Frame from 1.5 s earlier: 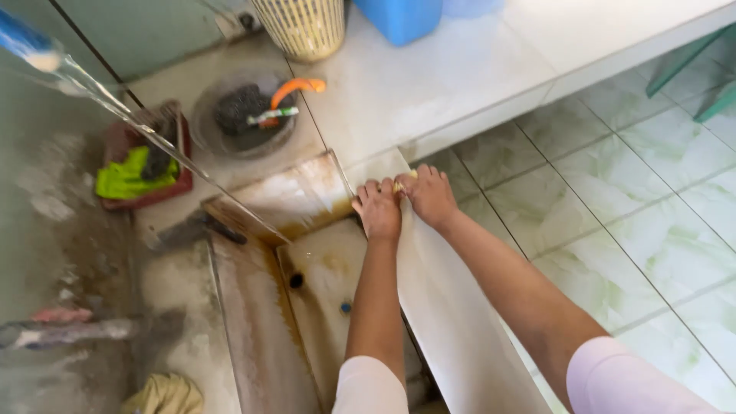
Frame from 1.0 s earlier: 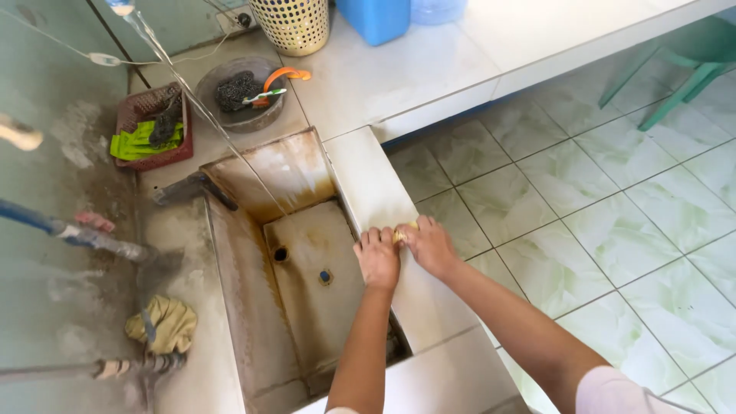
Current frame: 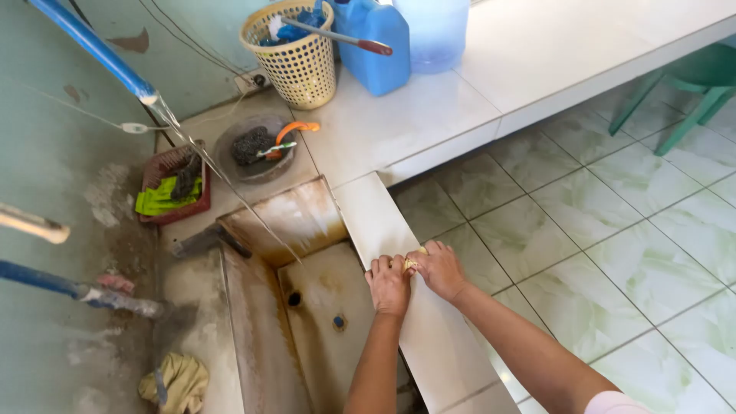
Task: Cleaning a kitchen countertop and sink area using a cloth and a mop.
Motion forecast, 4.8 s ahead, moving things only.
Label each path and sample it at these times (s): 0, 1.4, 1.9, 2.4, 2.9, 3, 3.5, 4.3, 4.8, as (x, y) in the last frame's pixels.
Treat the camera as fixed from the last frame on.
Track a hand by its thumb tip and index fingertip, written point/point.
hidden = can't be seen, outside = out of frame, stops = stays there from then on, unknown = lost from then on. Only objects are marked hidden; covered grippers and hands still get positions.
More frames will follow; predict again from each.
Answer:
small yellow cloth: (412, 261) outside outside (428, 319) (394, 210) (399, 227) (434, 365) (410, 248) (407, 224)
left hand: (413, 270)/(403, 264) outside outside (425, 328)/(412, 316) (389, 222)/(384, 214) (391, 233)/(386, 227) (427, 372)/(418, 362) (404, 258)/(396, 251) (395, 236)/(388, 227)
right hand: (416, 266)/(408, 259) outside outside (437, 330)/(430, 323) (401, 215)/(390, 210) (403, 227)/(394, 222) (446, 373)/(432, 359) (426, 245)/(416, 244) (418, 221)/(407, 221)

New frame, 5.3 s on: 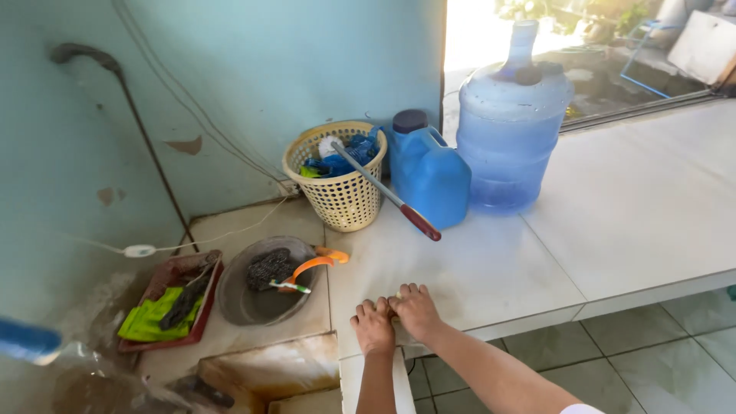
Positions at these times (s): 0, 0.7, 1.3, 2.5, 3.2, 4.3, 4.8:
small yellow cloth: (393, 307) (483, 316) (490, 270) (563, 344) (513, 258) (561, 313) (529, 299)
left hand: (384, 317)/(383, 306) (466, 324)/(464, 313) (477, 277)/(475, 266) (554, 354)/(550, 337) (501, 266)/(498, 254) (545, 326)/(548, 308) (514, 317)/(515, 296)
right hand: (398, 312)/(393, 308) (493, 316)/(479, 309) (499, 267)/(488, 262) (571, 347)/(560, 334) (522, 257)/(509, 247) (576, 317)/(559, 304) (551, 306)/(529, 291)

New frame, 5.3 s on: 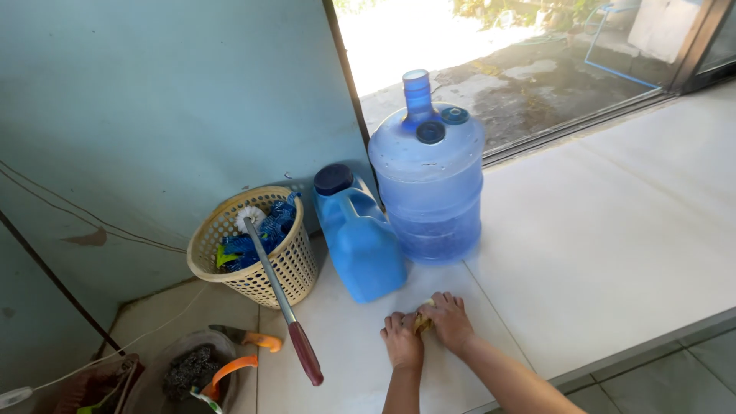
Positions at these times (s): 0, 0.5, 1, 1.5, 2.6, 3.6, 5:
small yellow cloth: (422, 316) (441, 358) (524, 348) (519, 285) (581, 326) (477, 190) (621, 299)
left hand: (412, 329)/(414, 316) (428, 373)/(430, 356) (517, 373)/(511, 350) (507, 300)/(510, 282) (573, 344)/(575, 324) (474, 202)/(470, 193) (606, 314)/(604, 296)
right hand: (433, 317)/(420, 313) (457, 361)/(440, 352) (542, 356)/(520, 346) (527, 296)/(511, 282) (593, 335)/(573, 327) (482, 192)/(472, 189) (634, 301)/(615, 292)

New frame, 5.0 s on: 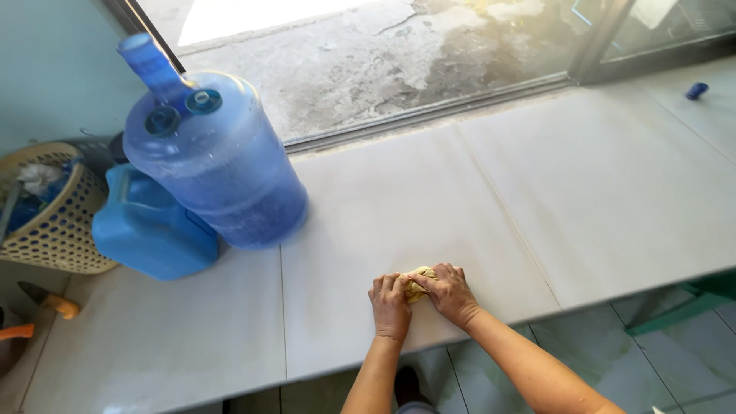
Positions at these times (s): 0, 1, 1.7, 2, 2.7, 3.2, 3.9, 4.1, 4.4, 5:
small yellow cloth: (417, 283) (412, 153) (458, 266) (493, 329) (479, 274) (451, 184) (455, 176) (481, 213) (525, 273) (535, 307)
left hand: (403, 293)/(406, 277) (399, 165)/(402, 154) (443, 279)/(445, 266) (475, 336)/(475, 323) (473, 298)/(470, 275) (440, 197)/(443, 183) (442, 189)/(445, 177) (470, 225)/(472, 212) (512, 289)/(512, 275) (522, 320)/(521, 307)
right hand: (426, 287)/(410, 276) (417, 155)/(406, 147) (468, 269)/(451, 260) (506, 333)/(485, 320) (495, 285)/(476, 272) (458, 190)/(445, 181) (462, 181)/(448, 174) (492, 219)/(476, 209) (538, 283)/(520, 273) (545, 312)/(529, 302)

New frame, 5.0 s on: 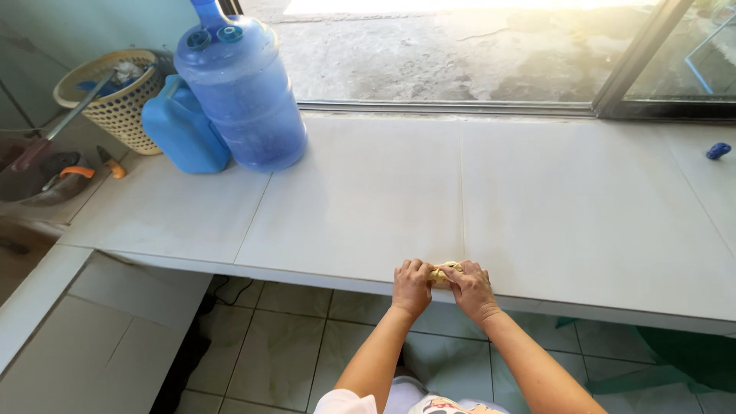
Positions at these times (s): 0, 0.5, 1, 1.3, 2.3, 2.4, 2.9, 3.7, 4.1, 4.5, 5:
small yellow cloth: (444, 274) (459, 191) (477, 122) (477, 132) (538, 294) (538, 289) (506, 207) (496, 133) (505, 188) (518, 333) (488, 245)
left hand: (430, 281)/(432, 269) (443, 200)/(447, 188) (464, 129)/(463, 123) (463, 137)/(464, 131) (517, 308)/(521, 295) (521, 301)/(523, 285) (493, 218)/(495, 209) (481, 138)/(486, 129) (494, 191)/(495, 183) (500, 333)/(508, 318) (475, 256)/(477, 243)
right hand: (451, 281)/(438, 266) (462, 196)/(453, 184) (478, 128)/(471, 122) (480, 136)/(475, 129) (547, 308)/(532, 294) (546, 302)/(533, 288) (511, 215)/(500, 204) (497, 138)/(494, 128) (507, 193)/(506, 184) (522, 333)/(518, 321) (492, 253)/(489, 240)

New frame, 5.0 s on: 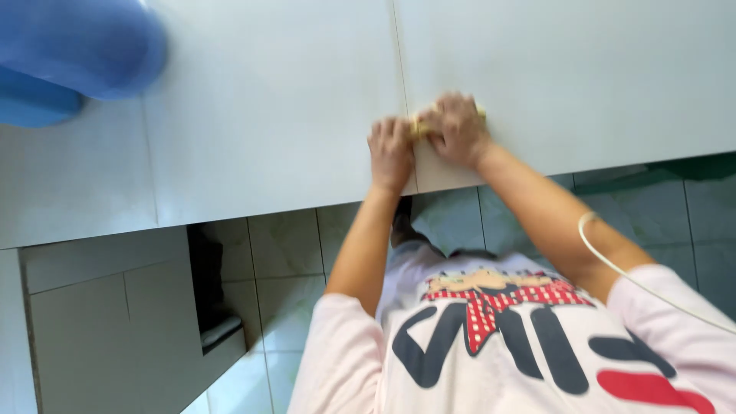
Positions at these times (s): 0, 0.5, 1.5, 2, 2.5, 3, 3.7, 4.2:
small yellow cloth: (423, 124) outside (364, 225) (342, 189) (346, 9) (333, 43) (284, 241) (268, 148)
left hand: (410, 140)/(409, 125) (432, 10)/outside (346, 228)/(349, 215) (331, 199)/(327, 185) (333, 23)/(334, 11) (320, 51)/(318, 39) (270, 243)/(271, 236) (257, 158)/(255, 148)
right hand: (428, 135)/(422, 120) outside (369, 231)/(358, 217) (341, 192)/(329, 182) (344, 15)/(341, 3) (337, 47)/(331, 35) (283, 245)/(278, 234) (268, 151)/(261, 142)

